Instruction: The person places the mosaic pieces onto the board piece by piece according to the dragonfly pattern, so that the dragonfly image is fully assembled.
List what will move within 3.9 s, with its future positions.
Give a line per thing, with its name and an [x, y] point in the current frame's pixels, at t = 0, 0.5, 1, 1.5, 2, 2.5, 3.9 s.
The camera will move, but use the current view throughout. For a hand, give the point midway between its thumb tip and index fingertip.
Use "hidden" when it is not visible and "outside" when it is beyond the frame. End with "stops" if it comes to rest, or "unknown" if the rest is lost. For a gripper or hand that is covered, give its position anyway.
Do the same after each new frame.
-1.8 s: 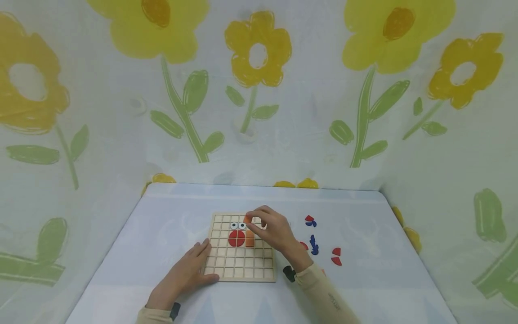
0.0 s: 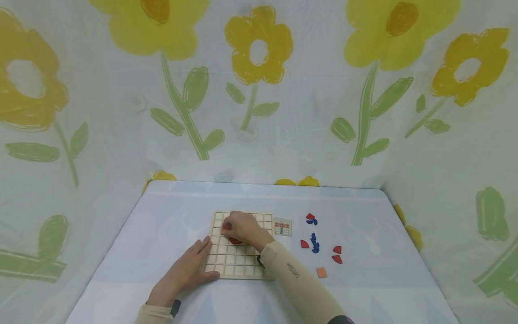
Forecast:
right hand: [221, 233] [221, 233] [221, 233] [223, 229] [245, 231] [291, 253] [317, 278]

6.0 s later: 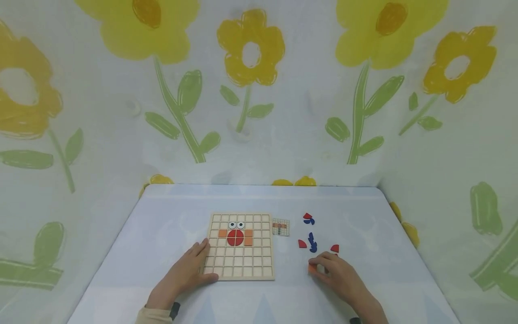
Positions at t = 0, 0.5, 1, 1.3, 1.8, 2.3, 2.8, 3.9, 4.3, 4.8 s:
orange square tile: [312, 268] [312, 268] [314, 270] [313, 268] [310, 266] [296, 253] [272, 242] [229, 227] [221, 235] [221, 240]
right hand: [309, 271] [309, 271] [310, 272] [310, 271] [307, 270] [293, 258] [270, 246] [225, 232] [216, 239] [216, 243]

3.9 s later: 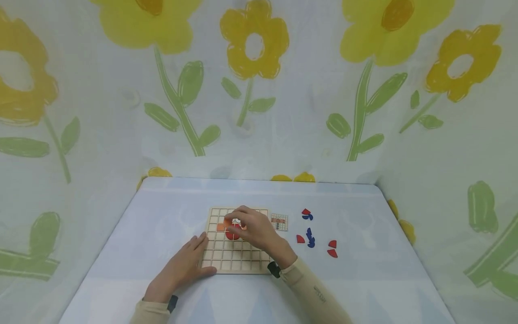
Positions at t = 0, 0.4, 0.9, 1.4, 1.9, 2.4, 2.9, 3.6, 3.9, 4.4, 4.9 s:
orange square tile: [228, 221] [220, 230] [220, 234] stops
right hand: [224, 226] [215, 233] [215, 238] [215, 238] [216, 238] [220, 232] [246, 223] [314, 229] [330, 235] [332, 246] [330, 250]

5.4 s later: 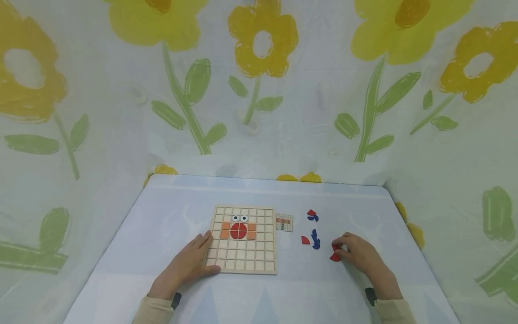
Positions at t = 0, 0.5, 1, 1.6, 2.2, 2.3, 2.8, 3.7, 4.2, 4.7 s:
red quarter-circle tile: [337, 247] [328, 236] [299, 224] [274, 219] [263, 223] [261, 223] [260, 225] stops
right hand: [335, 253] [324, 241] [296, 228] [271, 223] [257, 227] [257, 228] [255, 230] [255, 230] [270, 218] [294, 227]

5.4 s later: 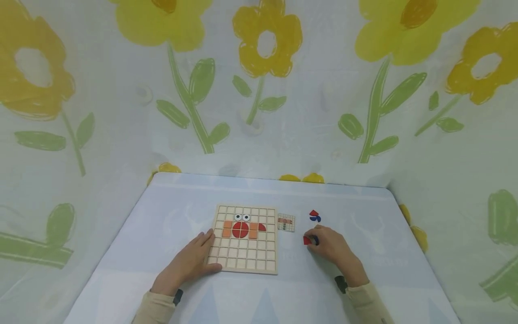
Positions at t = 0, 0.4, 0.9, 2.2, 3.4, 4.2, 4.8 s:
red quarter-circle tile: [307, 240] [307, 241] [304, 236] [270, 233] [261, 234] stops
right hand: [306, 245] [305, 245] [302, 240] [267, 236] [258, 238] [275, 223] [313, 214]

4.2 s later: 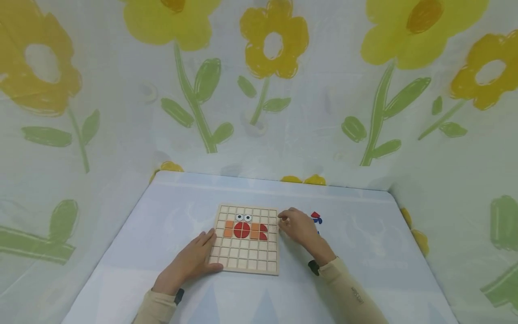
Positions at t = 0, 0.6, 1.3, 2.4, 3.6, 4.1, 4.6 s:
red quarter-circle tile: [315, 215] [315, 215] [314, 214] [308, 216] [304, 215] [289, 211] [262, 212]
right hand: [277, 223] [315, 215] [313, 217] [306, 215] [303, 220] [287, 216] [260, 217]

